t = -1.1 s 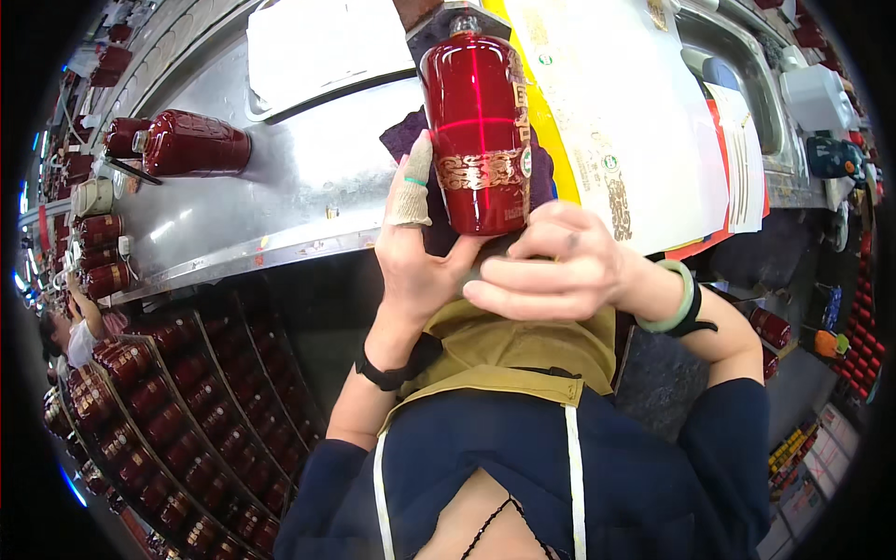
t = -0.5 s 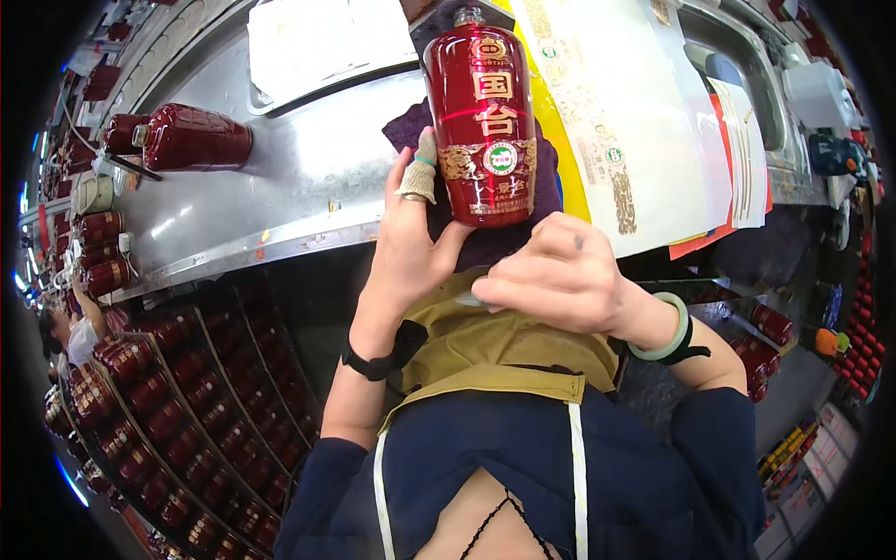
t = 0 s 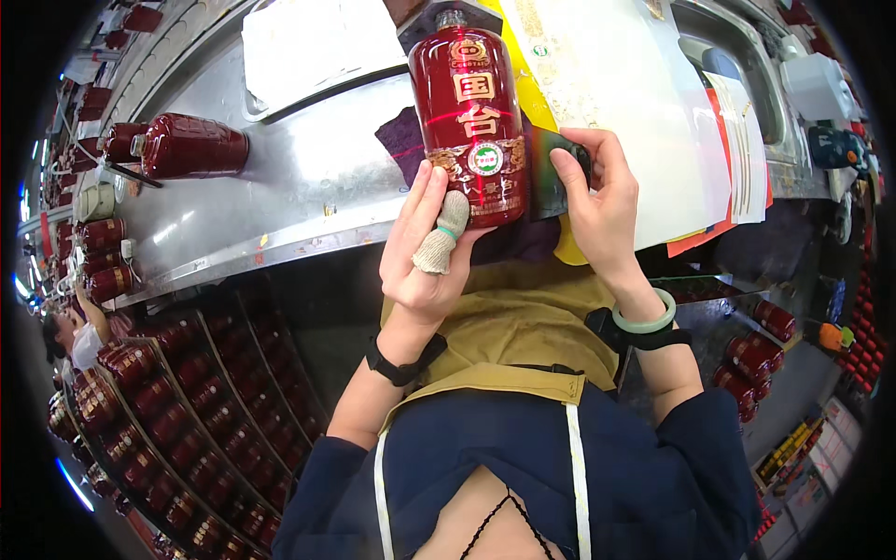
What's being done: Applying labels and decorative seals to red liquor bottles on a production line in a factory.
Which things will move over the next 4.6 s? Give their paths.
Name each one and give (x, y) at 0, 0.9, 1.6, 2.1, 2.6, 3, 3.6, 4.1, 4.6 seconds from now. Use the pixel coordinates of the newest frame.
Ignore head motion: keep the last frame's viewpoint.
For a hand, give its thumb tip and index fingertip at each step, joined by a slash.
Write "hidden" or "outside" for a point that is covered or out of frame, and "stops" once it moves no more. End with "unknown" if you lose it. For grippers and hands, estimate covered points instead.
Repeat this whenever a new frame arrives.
dark green squeegee: (556, 171) (441, 208) outside (507, 11) (659, 111) (641, 137) (611, 178) (574, 224) (581, 214)
thin gold decal strip: hidden hidden hidden hidden hidden hidden (748, 148) (501, 217) (502, 210)
left hand: (481, 214)/(458, 182) (488, 212)/(404, 149) (484, 207)/(404, 136) (493, 207)/(404, 124) (482, 214)/(420, 139) (477, 201)/(415, 134) (466, 216)/(419, 141) (464, 224)/(427, 158) (475, 212)/(424, 153)
right hand: (555, 154)/(565, 134) (495, 190)/(461, 181) (516, 26)/(494, 11) (500, 7)/outside (641, 99)/(639, 100) (732, 93)/(744, 111) (756, 96)/(750, 93) (517, 221)/(524, 220) (524, 209)/(538, 208)

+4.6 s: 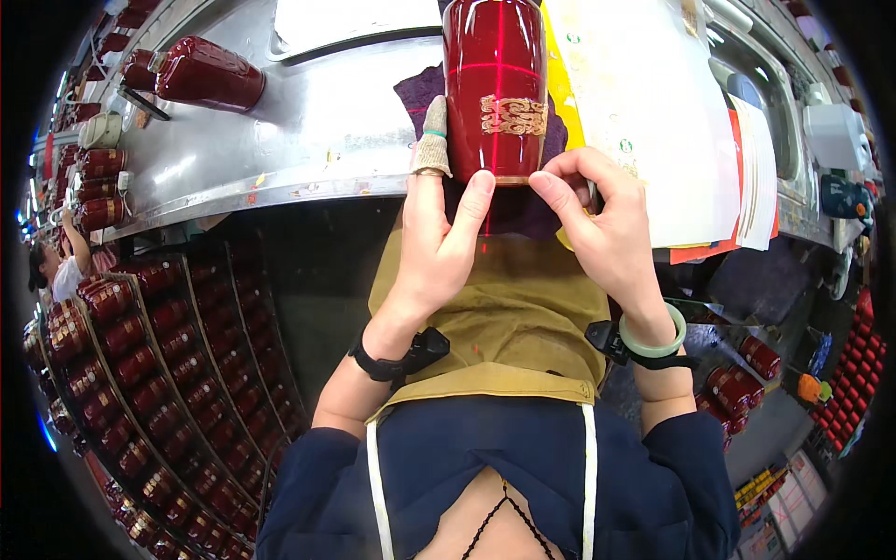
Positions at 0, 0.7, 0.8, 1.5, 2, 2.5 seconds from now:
left hand: (485, 176)/(442, 111) (483, 176)/(444, 110) (484, 176)/(445, 109) (491, 200)/(492, 167) (484, 179)/(487, 166) (472, 181)/(472, 158)
right hand: (535, 181)/(549, 184) (534, 180)/(547, 181) (533, 179)/(547, 182) (530, 178)/(549, 184) (536, 175)/(551, 180) (554, 178)/(568, 185)

